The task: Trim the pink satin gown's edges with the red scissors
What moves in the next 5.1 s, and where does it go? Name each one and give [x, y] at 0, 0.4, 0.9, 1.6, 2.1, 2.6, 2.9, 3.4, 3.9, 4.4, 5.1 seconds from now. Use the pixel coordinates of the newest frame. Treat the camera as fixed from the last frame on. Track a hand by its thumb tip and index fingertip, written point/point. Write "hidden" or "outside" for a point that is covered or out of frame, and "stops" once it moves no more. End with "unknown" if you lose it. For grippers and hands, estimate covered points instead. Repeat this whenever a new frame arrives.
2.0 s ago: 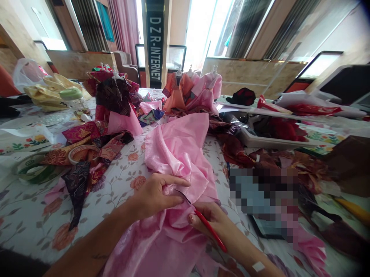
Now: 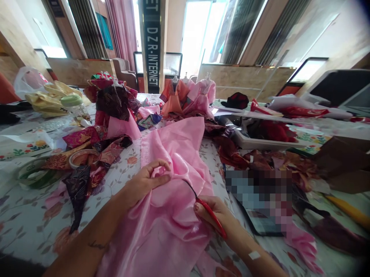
red-handled scissors: [203, 205] [205, 205] [200, 207] [198, 208] [198, 207] [197, 208] [196, 208] [198, 211] [198, 213] [197, 213] [198, 208]
left hand: [173, 176]/[170, 171] [172, 180]/[171, 171] [166, 167]/[171, 168] [175, 179]/[176, 169] [174, 178]/[178, 167] [179, 184]/[176, 167] [181, 186]/[176, 166] [180, 189]/[178, 167] [183, 195]/[182, 170] [182, 195]/[182, 170] [179, 183]/[179, 169]
right hand: [191, 203]/[207, 218] [195, 204]/[207, 220] [187, 204]/[201, 218] [185, 208]/[201, 221] [184, 210]/[200, 222] [184, 212]/[199, 223] [184, 213]/[198, 224] [185, 213]/[199, 229] [182, 217]/[193, 226] [183, 213]/[198, 227] [184, 211]/[198, 225]

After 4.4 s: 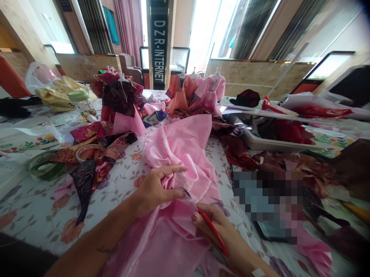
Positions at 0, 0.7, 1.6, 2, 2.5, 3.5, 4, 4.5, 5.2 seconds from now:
pink satin gown: [175, 200] [175, 196] [175, 196] [176, 199] [177, 186] [179, 190] stops
left hand: [187, 194]/[188, 168] [185, 182]/[185, 168] [184, 179]/[182, 164] [182, 185]/[182, 161] [189, 189]/[183, 160] [196, 203]/[190, 166] [197, 199]/[188, 164] [196, 195]/[185, 163] [195, 195]/[188, 164]
right hand: [188, 213]/[203, 228] [189, 211]/[203, 225] [191, 214]/[202, 225] [192, 213]/[202, 224] [187, 210]/[197, 228] [191, 216]/[189, 230] [190, 214]/[198, 230] [189, 214]/[199, 228] [193, 209]/[196, 227]

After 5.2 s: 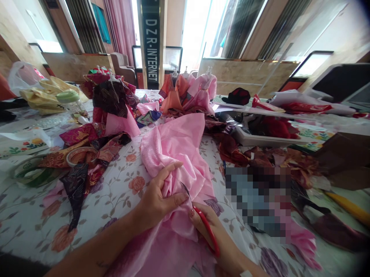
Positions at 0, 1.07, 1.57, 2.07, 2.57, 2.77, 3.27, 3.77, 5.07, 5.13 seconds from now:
pink satin gown: [173, 189] [173, 192] [171, 195] [170, 197] [170, 199] [170, 200] [170, 200] [170, 201] stops
left hand: [188, 193]/[181, 163] [193, 204]/[185, 167] [179, 178]/[181, 171] [181, 186]/[179, 171] [184, 191]/[182, 173] [185, 191]/[182, 173] [185, 192]/[181, 173] [185, 193]/[182, 173] [184, 198]/[183, 176] [184, 198]/[183, 176]
right hand: [186, 207]/[190, 225] [186, 210]/[190, 230] [183, 211]/[197, 224] [182, 210]/[196, 225] [184, 211]/[192, 223] [183, 213]/[196, 222] [183, 212]/[195, 225] [182, 214]/[193, 224] stops

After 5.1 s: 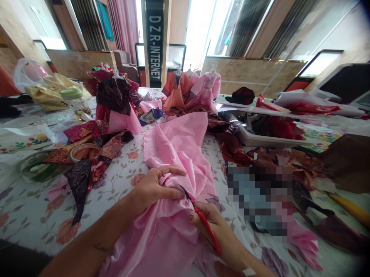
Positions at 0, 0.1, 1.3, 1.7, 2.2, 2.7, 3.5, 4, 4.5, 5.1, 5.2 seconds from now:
left hand: [187, 196]/[186, 174] [187, 195]/[186, 174] [185, 190]/[182, 169] [186, 192]/[183, 171] [186, 189]/[182, 168] [185, 186]/[182, 167] [187, 192]/[185, 171] [185, 186]/[183, 167] [187, 188]/[184, 169] stops
right hand: [185, 215]/[197, 225] [185, 214]/[197, 225] [185, 214]/[198, 223] [185, 215]/[199, 225] [187, 210]/[198, 223] [187, 211]/[198, 224] [189, 209]/[198, 225] [188, 211]/[196, 223] [186, 213]/[196, 225] [192, 210]/[197, 225] [191, 211]/[197, 226]

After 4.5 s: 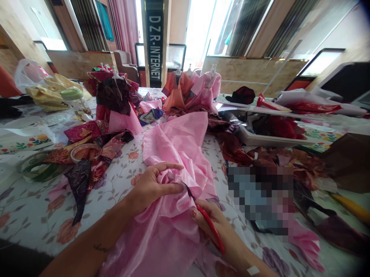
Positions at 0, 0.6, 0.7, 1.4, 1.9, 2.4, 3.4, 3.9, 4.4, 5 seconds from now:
red-handled scissors: [200, 209] [201, 210] [201, 210] [216, 204] [236, 189] [229, 195] [214, 206] [202, 205] [202, 205] [201, 209]
left hand: [187, 188]/[184, 168] [187, 190]/[185, 170] [187, 190]/[185, 170] [173, 170]/[169, 154] [179, 178]/[177, 159] [184, 183]/[181, 165] [182, 184]/[180, 156] [176, 172]/[171, 149] [180, 180]/[174, 150] [185, 188]/[179, 156]
right hand: [186, 213]/[196, 225] [192, 210]/[198, 225] [191, 211]/[198, 226] [208, 199]/[212, 219] [237, 175]/[225, 198] unknown

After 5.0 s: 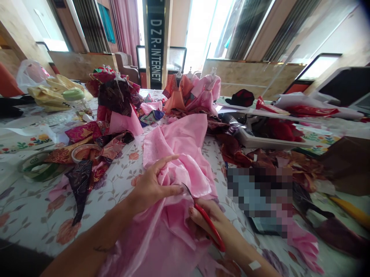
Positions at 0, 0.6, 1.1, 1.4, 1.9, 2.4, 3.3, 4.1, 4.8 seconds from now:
left hand: [185, 189]/[179, 157] [186, 187]/[179, 158] [186, 187]/[180, 159] [186, 185]/[178, 159] [186, 186]/[179, 159] [187, 192]/[182, 162] [187, 194]/[183, 162] [183, 187]/[179, 161] [184, 196]/[184, 166]
right hand: [185, 207]/[195, 223] [189, 205]/[199, 225] [188, 206]/[201, 226] [187, 206]/[201, 225] [188, 205]/[197, 224] [188, 207]/[199, 224] [185, 210]/[200, 223] [189, 204]/[200, 221] [189, 215]/[202, 223]

